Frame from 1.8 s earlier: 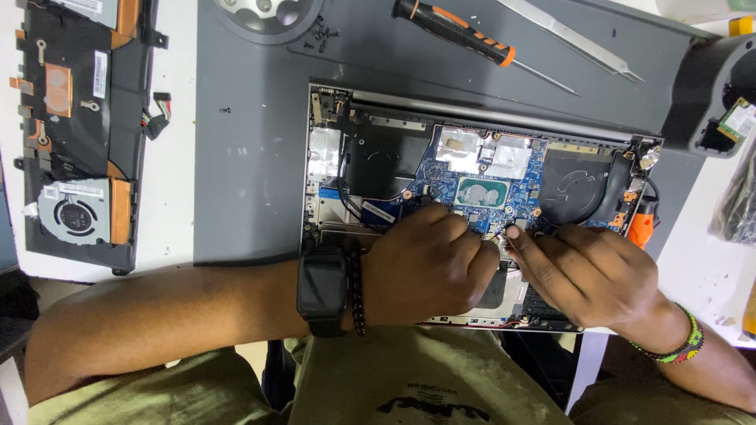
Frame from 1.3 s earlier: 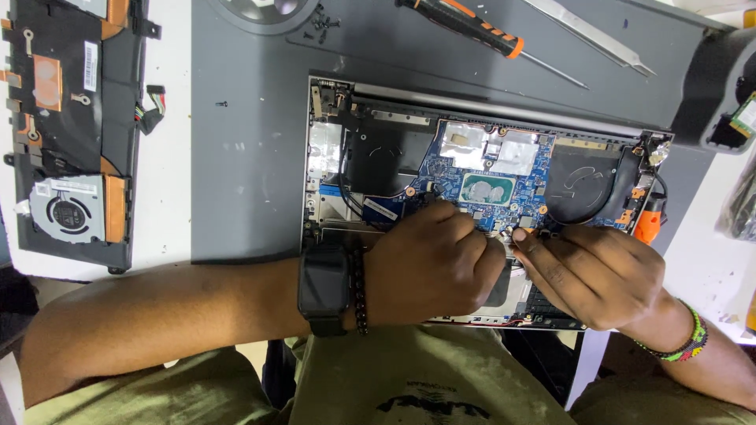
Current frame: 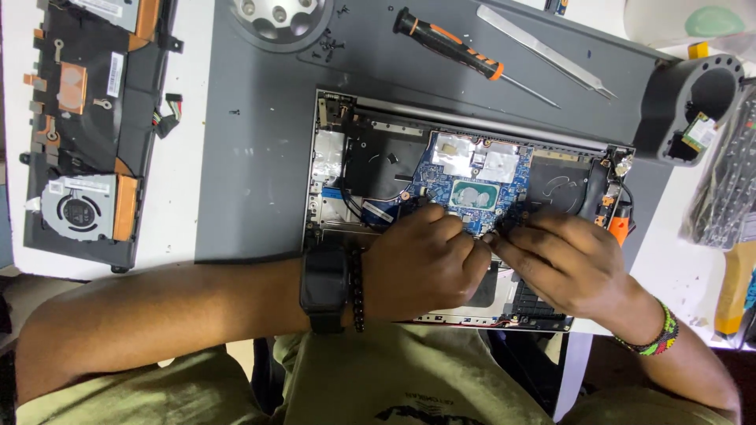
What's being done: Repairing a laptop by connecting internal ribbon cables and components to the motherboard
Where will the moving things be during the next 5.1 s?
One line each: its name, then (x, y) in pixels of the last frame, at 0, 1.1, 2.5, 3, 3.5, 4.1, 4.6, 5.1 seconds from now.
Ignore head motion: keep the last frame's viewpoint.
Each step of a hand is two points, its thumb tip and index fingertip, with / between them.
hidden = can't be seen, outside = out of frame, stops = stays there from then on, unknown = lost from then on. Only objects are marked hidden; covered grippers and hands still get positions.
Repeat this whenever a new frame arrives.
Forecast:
right hand: (512, 255)/(496, 241) (512, 253)/(496, 242) (506, 241)/(517, 245) (508, 246)/(504, 232) (505, 248)/(505, 231) (501, 254)/(511, 254) (511, 261)/(499, 250) (508, 261)/(503, 252)

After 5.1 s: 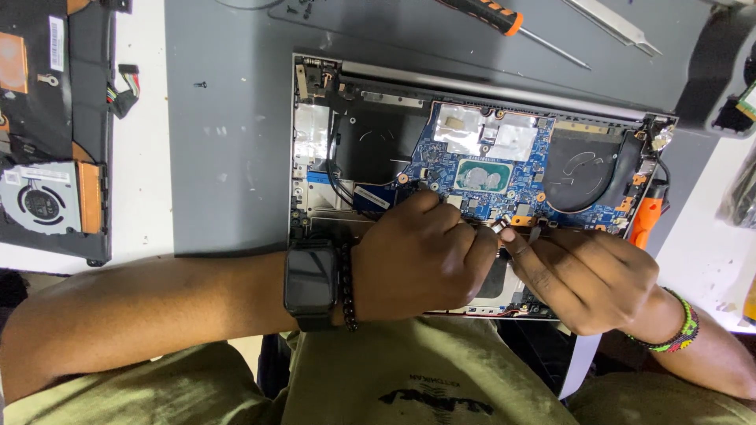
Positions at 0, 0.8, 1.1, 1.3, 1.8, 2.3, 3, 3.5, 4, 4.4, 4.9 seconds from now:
left hand: (473, 230)/(457, 255) (483, 229)/(465, 247) (488, 233)/(471, 246) (481, 229)/(471, 243) (480, 233)/(469, 249) (478, 233)/(465, 255) (471, 230)/(465, 261) (484, 236)/(466, 260) (485, 227)/(460, 259) stops
right hand: (521, 251)/(517, 240) (522, 251)/(510, 236) (519, 246)/(508, 232) (516, 236)/(524, 234) (511, 240)/(514, 229) (511, 236)/(516, 224) (522, 237)/(510, 223) (528, 234)/(508, 222) (519, 238)/(511, 211) (509, 231)/(519, 220) (532, 238)/(523, 219)

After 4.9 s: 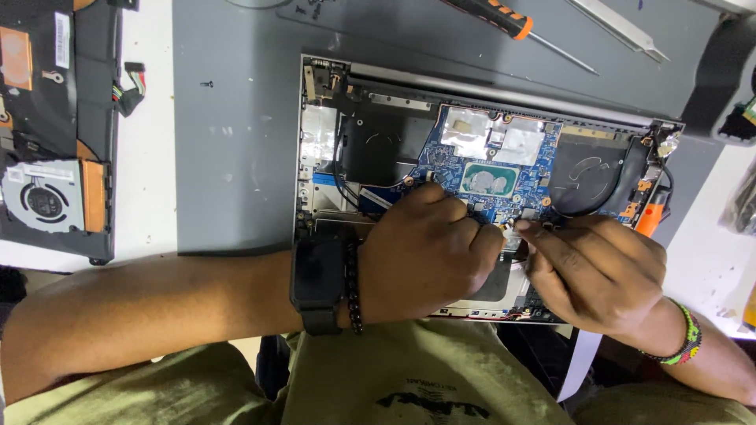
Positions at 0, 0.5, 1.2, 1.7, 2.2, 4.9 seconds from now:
small ribbon cable: (507, 228) (501, 227) (505, 228) (507, 235) (500, 243) (500, 243)
left hand: (471, 231)/(463, 258) (474, 227)/(463, 260) (468, 229)/(460, 257) (529, 249)/(528, 240) (528, 271)/(633, 270) unknown
right hand: (536, 243)/(527, 224) (529, 238)/(510, 231) (572, 240)/(571, 223) (583, 233)/(582, 219) (601, 234)/(594, 208) (599, 241)/(590, 229)

